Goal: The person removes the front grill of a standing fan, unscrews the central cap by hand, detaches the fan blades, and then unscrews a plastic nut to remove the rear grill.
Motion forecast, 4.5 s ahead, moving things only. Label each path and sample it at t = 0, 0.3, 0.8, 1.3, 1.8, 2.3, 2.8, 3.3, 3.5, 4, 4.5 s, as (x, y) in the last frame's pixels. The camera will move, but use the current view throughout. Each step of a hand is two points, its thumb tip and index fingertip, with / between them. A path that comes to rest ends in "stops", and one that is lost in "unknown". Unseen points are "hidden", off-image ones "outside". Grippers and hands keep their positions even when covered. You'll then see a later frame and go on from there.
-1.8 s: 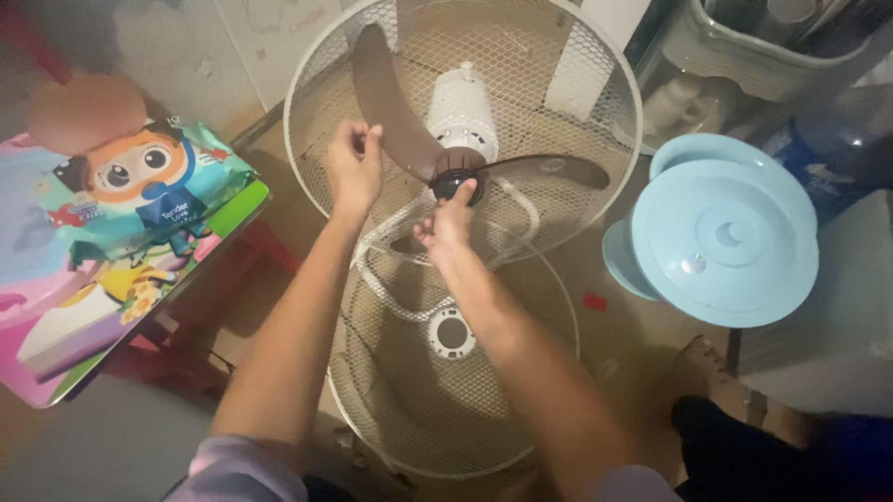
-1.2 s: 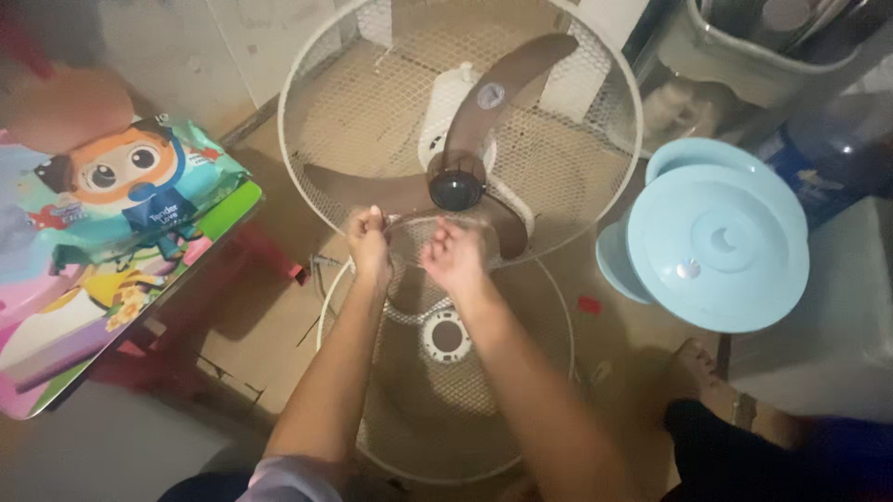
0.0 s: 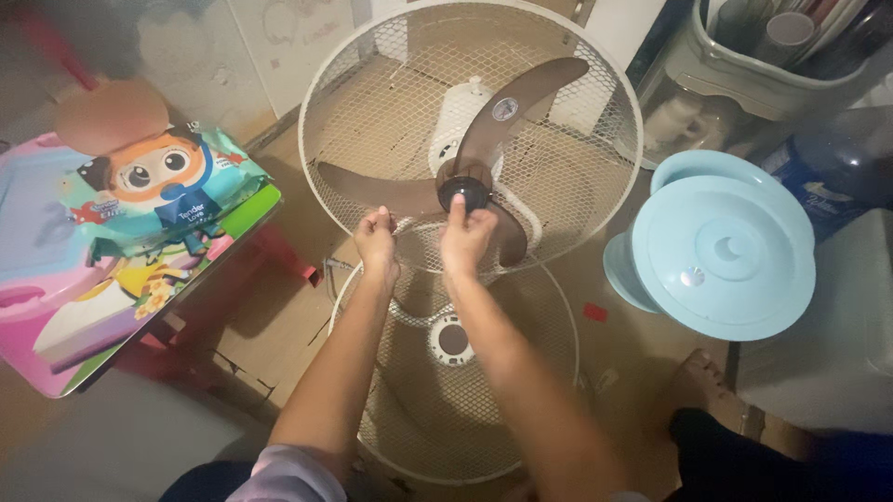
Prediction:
left hand: (383, 210)/(387, 216) (382, 208)/(386, 211) (380, 210)/(385, 214) (381, 211)/(388, 215) (382, 211)/(388, 216) (381, 211)/(387, 215) (381, 213)/(387, 217) (381, 210)/(388, 215) (388, 209)/(370, 204) (462, 144)/(457, 146) (408, 171)/(407, 174)
right hand: (460, 197)/(474, 207) (480, 207)/(455, 220) (474, 209)/(442, 218) (465, 198)/(451, 213) (477, 199)/(439, 214) (481, 201)/(441, 221) (473, 199)/(446, 226) (472, 196)/(447, 222) (474, 196)/(443, 218) (473, 198)/(436, 215) (480, 206)/(444, 215)

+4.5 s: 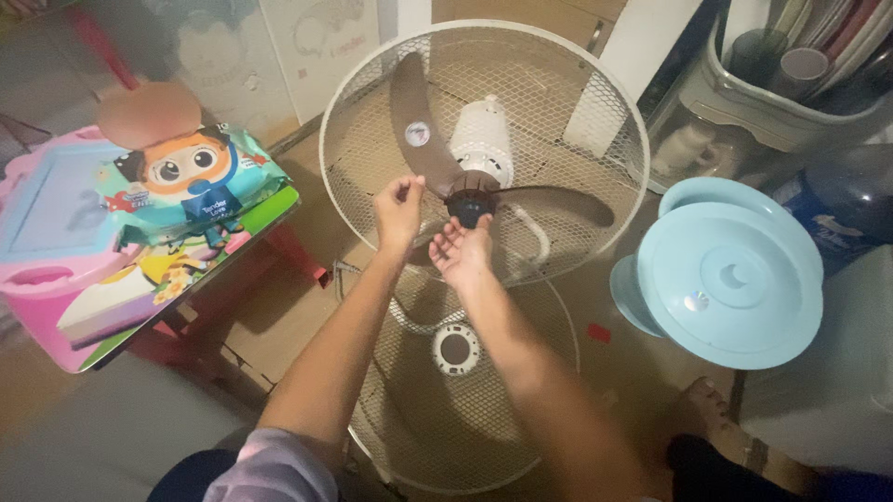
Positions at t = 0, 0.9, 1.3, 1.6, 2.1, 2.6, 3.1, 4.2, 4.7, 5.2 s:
black round blade cap: (470, 208) (454, 351) (456, 367) (456, 367) (456, 367) (456, 367) (456, 367) (456, 367) hidden hidden
brown three-blade fan propeller: (473, 195) (472, 200) (475, 199) (470, 196) (468, 202) (467, 213) (464, 260) (424, 309) (433, 346) (449, 358)
left hand: (420, 179)/(420, 183) (443, 211)/(430, 197) (463, 221)/(449, 193) (462, 213)/(452, 196) (462, 214)/(450, 200) (455, 222)/(448, 206) (455, 271)/(441, 246) (380, 285)/(360, 282) (393, 321)/(396, 332) (415, 335)/(413, 340)
right hand: (488, 217)/(453, 224) (448, 359)/(471, 354) (465, 280)/(476, 278) (472, 217)/(504, 191) (470, 220)/(490, 203) (477, 227)/(492, 215) (471, 274)/(486, 254) (447, 334)/(445, 317) (460, 364)/(445, 358) (468, 370)/(455, 363)

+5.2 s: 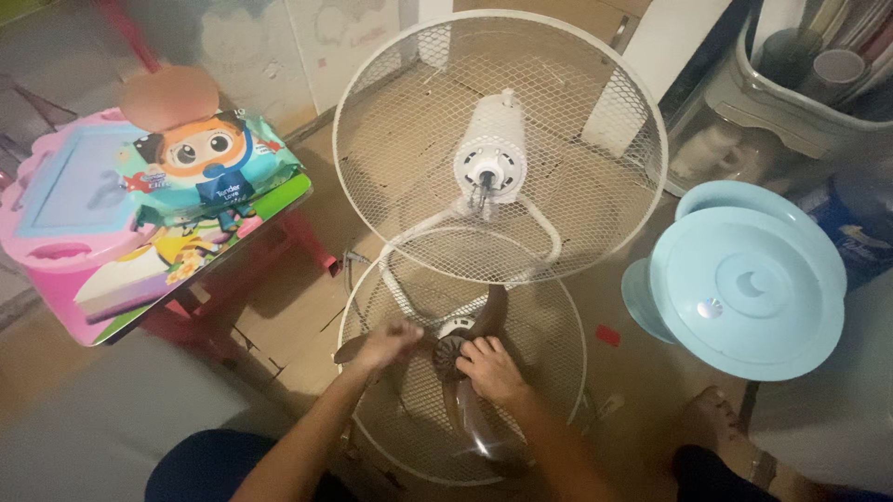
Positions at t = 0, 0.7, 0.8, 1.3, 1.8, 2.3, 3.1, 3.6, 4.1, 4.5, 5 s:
brown three-blade fan propeller: (453, 357) (470, 351) stops
left hand: (421, 332)/(419, 337) (469, 191)/(467, 185) (475, 190)/(472, 183) (465, 202)/(463, 199) (439, 216)/(440, 213) (444, 220)/(442, 221) (471, 208)/(472, 209) (467, 215)/(465, 213) (465, 164)/(471, 172) (463, 187)/(467, 197) (416, 228)/(420, 232)
right hand: (472, 370)/(460, 362) (488, 253)/(488, 253) (506, 204)/(510, 202) (517, 159)/(471, 189) (518, 170)/(473, 188) (474, 208)/(468, 207) (493, 213)/(494, 211) (509, 189)/(506, 181) (514, 175)/(511, 168) (501, 185)/(503, 171) (506, 193)/(503, 180)

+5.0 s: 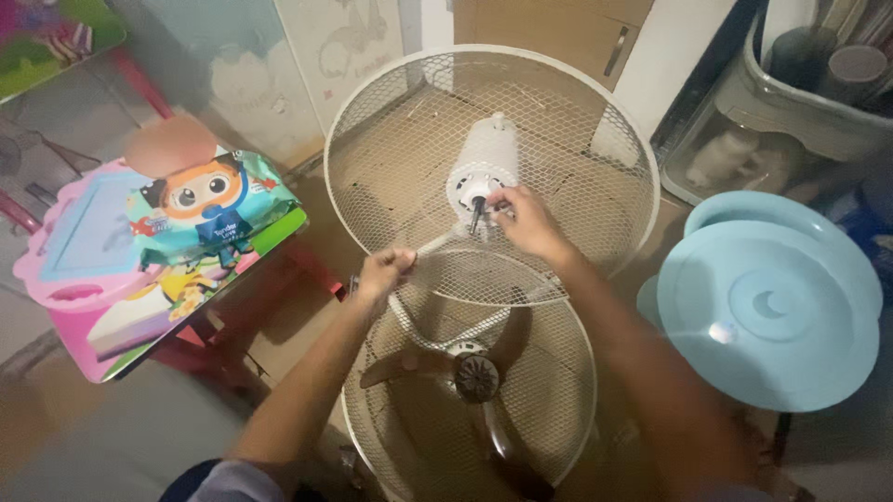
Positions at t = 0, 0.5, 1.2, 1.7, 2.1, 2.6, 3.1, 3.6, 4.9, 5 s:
left hand: (411, 254)/(415, 258) (354, 270)/(354, 269) (320, 304)/(312, 278) (446, 214)/(448, 204) (474, 209)/(467, 207) (465, 216)/(466, 217) (482, 235)/(465, 214) (483, 235)/(456, 206) (459, 225)/(460, 202) (458, 224)/(459, 199)
right hand: (495, 217)/(491, 204) (493, 218)/(490, 207) (417, 285)/(405, 261) (494, 227)/(493, 223) (484, 217)/(483, 208) (478, 215)/(478, 209) (483, 206)/(485, 205) (490, 215)/(488, 214) (495, 193)/(489, 218) (495, 193)/(488, 217)

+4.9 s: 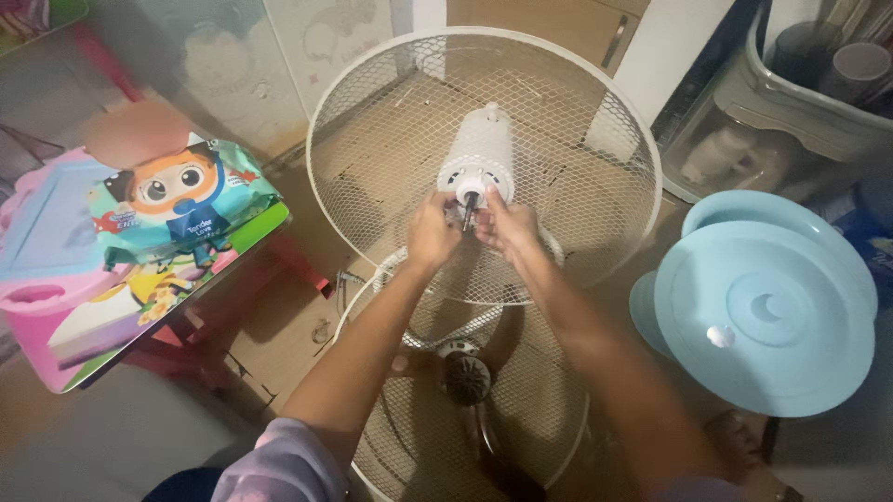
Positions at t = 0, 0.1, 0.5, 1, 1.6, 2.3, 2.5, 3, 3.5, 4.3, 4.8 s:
left hand: (452, 221)/(453, 197) (451, 220)/(453, 194) (443, 218)/(445, 193) (448, 206)/(454, 192) (456, 205)/(459, 188) (455, 215)/(457, 186) (460, 222)/(457, 184) (463, 224)/(457, 188) (476, 239)/(460, 202) (451, 205)/(464, 181) (449, 214)/(461, 182)
right hand: (490, 189)/(483, 214) (490, 189)/(482, 212) (498, 214)/(489, 178) (492, 202)/(473, 175) (491, 205)/(480, 170) (478, 212)/(488, 167) (480, 204)/(483, 173) (480, 205)/(471, 175) (484, 198)/(465, 186) (477, 223)/(496, 183) (483, 225)/(494, 186)

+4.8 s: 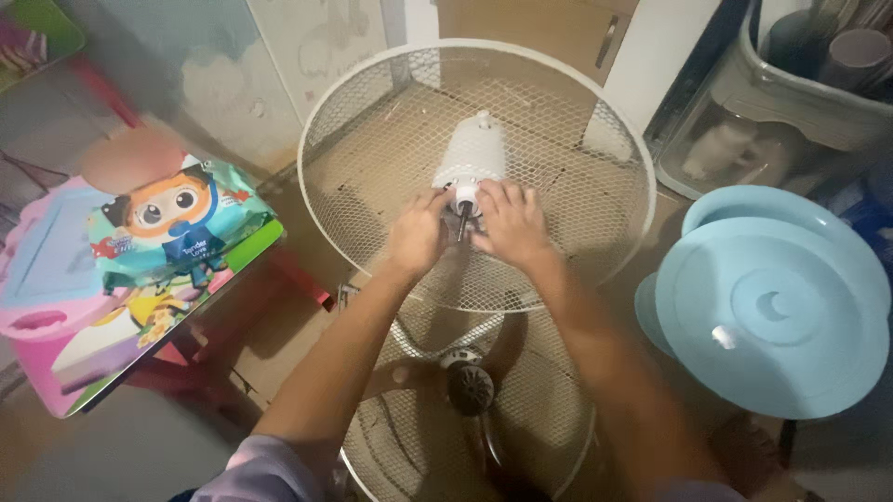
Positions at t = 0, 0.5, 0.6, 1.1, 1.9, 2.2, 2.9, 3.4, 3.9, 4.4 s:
left hand: (440, 225)/(450, 193) (449, 233)/(449, 198) (452, 232)/(447, 198) (459, 252)/(462, 239) (444, 239)/(449, 206) (442, 237)/(451, 226) (441, 245)/(447, 216) (436, 232)/(457, 189) (431, 252)/(437, 217) (432, 248)/(441, 223)
right hand: (475, 234)/(483, 194) (484, 213)/(473, 191) (485, 214)/(465, 190) (494, 199)/(466, 182) (484, 207)/(471, 188) (492, 197)/(489, 174) (483, 211)/(459, 194) (484, 208)/(481, 193) (479, 214)/(485, 187) (488, 196)/(481, 185)

